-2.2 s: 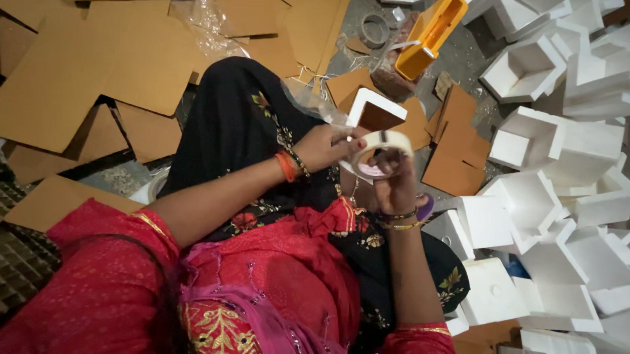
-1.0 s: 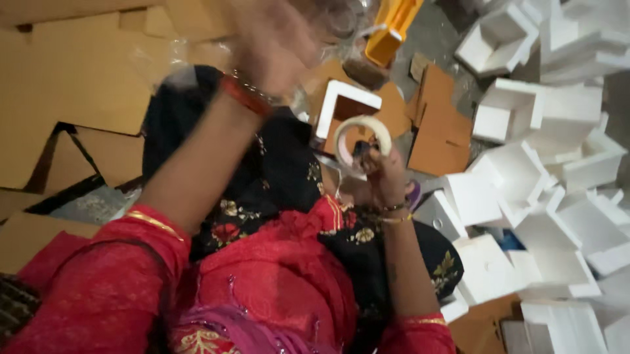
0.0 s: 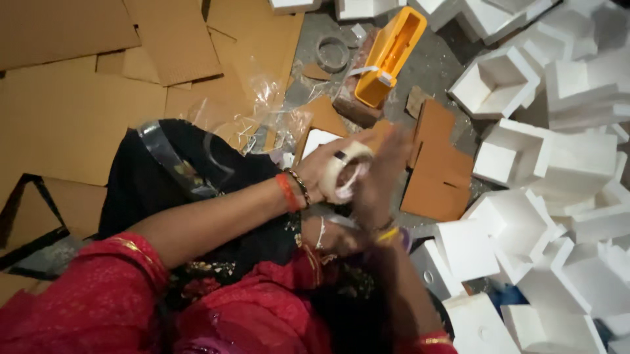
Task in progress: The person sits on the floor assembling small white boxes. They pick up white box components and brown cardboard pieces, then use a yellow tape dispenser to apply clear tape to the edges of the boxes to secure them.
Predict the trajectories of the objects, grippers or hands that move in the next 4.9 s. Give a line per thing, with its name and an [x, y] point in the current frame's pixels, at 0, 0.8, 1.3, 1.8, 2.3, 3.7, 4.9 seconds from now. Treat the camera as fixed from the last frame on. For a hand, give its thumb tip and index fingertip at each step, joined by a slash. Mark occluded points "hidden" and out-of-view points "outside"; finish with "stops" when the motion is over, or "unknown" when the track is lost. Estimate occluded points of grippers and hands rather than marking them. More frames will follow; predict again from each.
roll of clear tape: [346, 172] [332, 166] [352, 207] [364, 184] [376, 180] [383, 189] [372, 176]
left hand: [351, 136]/[375, 132] [327, 143]/[350, 138] [356, 181]/[371, 186] [356, 156]/[367, 158] [362, 196]/[365, 165] [360, 204]/[372, 199] [368, 207]/[377, 164]
right hand: [351, 171]/[382, 130] [301, 205]/[329, 153] [386, 172]/[399, 131] [375, 180]/[377, 165] [383, 176]/[387, 166] [391, 183]/[410, 166] [355, 182]/[369, 157]

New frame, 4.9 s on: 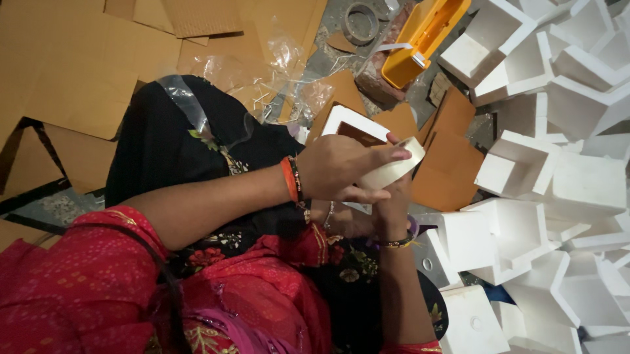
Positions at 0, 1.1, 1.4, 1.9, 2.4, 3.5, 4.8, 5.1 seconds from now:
roll of clear tape: [392, 164] [390, 167] [392, 168] [378, 185] [387, 189] [401, 271] [357, 331] [346, 299]
left hand: [384, 200]/[404, 154] [384, 191]/[395, 160] [378, 191]/[399, 160] [369, 201]/[388, 177] [372, 206]/[384, 184] [383, 291]/[399, 276] outside/[388, 343] [355, 310]/[349, 287]
right hand: [370, 167]/[389, 140] [395, 159]/[399, 151] [399, 160]/[401, 153] [406, 199]/[391, 172] [421, 209]/[402, 178] [408, 285]/[430, 239] [402, 330]/[374, 305] [368, 315]/[362, 290]

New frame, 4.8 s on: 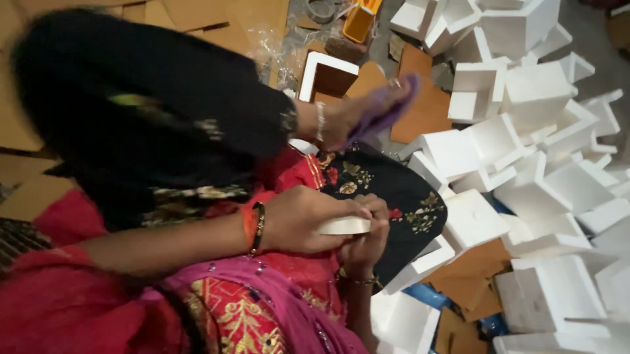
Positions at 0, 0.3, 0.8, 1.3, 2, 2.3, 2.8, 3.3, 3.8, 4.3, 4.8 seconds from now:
roll of clear tape: [345, 226] [330, 204] [345, 177] [346, 132] stops
left hand: [347, 241]/[368, 216] [337, 206]/[331, 196] [335, 180]/[345, 164] [338, 144]/[343, 118] [340, 137]/[351, 114] [343, 137]/[346, 115] [345, 148]/[343, 116] [340, 146]/[343, 123] [343, 139]/[347, 121] [342, 149]/[344, 121] [338, 144]/[337, 126]
right hand: [386, 218]/[361, 213] [351, 209]/[345, 199] [377, 176]/[363, 168] [372, 124]/[367, 124] [378, 133]/[382, 129] [377, 130]/[366, 130] [380, 132]/[356, 133] [366, 122]/[352, 118] [377, 125]/[357, 127] [387, 128]/[360, 125] [385, 129]/[361, 125]

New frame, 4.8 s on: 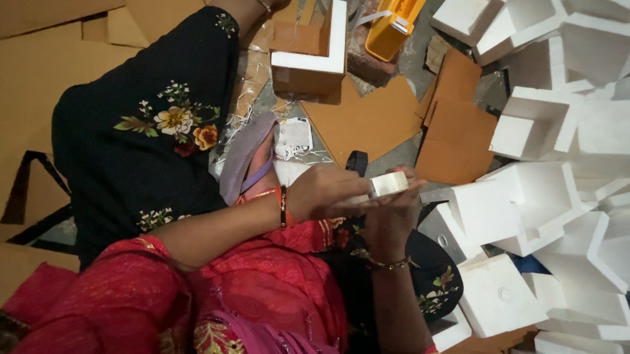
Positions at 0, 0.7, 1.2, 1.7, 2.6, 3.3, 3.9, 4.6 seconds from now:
roll of clear tape: [384, 187] [382, 188] [384, 187] [382, 186] [382, 183] [377, 178] [378, 178] [367, 169]
left hand: [369, 209]/[370, 190] [364, 210]/[371, 190] [365, 206]/[372, 189] [364, 205]/[371, 185] [365, 201]/[366, 180] [372, 185]/[378, 165] [372, 182]/[375, 164] [362, 177]/[364, 152]
right hand: [427, 184]/[398, 171] [426, 186]/[397, 173] [429, 192]/[403, 174] [422, 188]/[395, 174] [401, 181]/[392, 177] [413, 179]/[389, 158] [413, 176]/[387, 156] [404, 165]/[380, 150]

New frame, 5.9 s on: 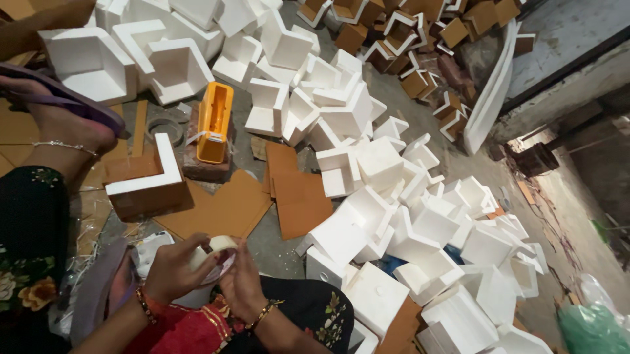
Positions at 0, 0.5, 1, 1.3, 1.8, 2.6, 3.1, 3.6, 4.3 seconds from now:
roll of clear tape: [217, 259] [214, 254] [212, 258] [266, 235] outside [255, 254] [243, 262] [240, 264] [241, 251]
left hand: [216, 256]/[209, 239] [214, 252]/[202, 232] [215, 253]/[206, 237] [223, 262]/[224, 228] [230, 260]/[232, 246] [220, 264]/[225, 225] [222, 261]/[227, 250] [225, 258]/[224, 247] [229, 250]/[231, 234]
right hand: [248, 241]/[224, 237] [249, 237]/[225, 234] [245, 240]/[223, 236] [289, 227]/[275, 228] outside [278, 236]/[268, 228] [256, 234]/[246, 247] [250, 236]/[241, 248] [256, 229]/[245, 239]

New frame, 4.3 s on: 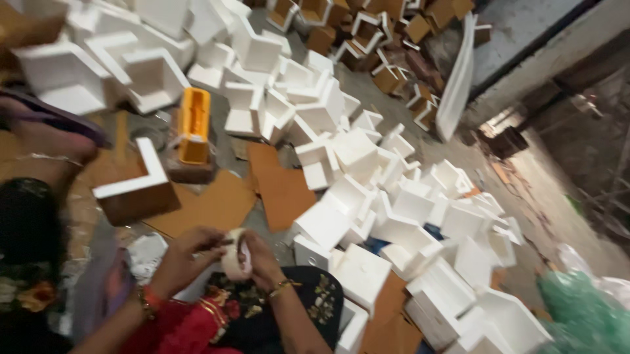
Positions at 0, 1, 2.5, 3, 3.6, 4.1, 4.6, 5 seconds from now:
roll of clear tape: [236, 254] [230, 270] [286, 240] [285, 250] [263, 263] [264, 263] [257, 264] [224, 300]
black tape dispenser spool: [223, 254] [223, 254] [223, 254] [219, 251] [248, 264] [247, 263] [241, 264] hidden
left hand: [223, 253]/[225, 237] [215, 250]/[215, 246] [187, 226]/[185, 211] [223, 265]/[221, 242] [242, 287]/[256, 240] [239, 289]/[252, 238] [235, 290]/[245, 240] [213, 247]/[242, 243]
right hand: [249, 232]/[240, 243] outside/[572, 340] [309, 246]/[295, 243] [286, 256]/[295, 237] [267, 282]/[269, 234] [261, 294]/[274, 236] [245, 295]/[264, 239] [195, 341]/[229, 282]

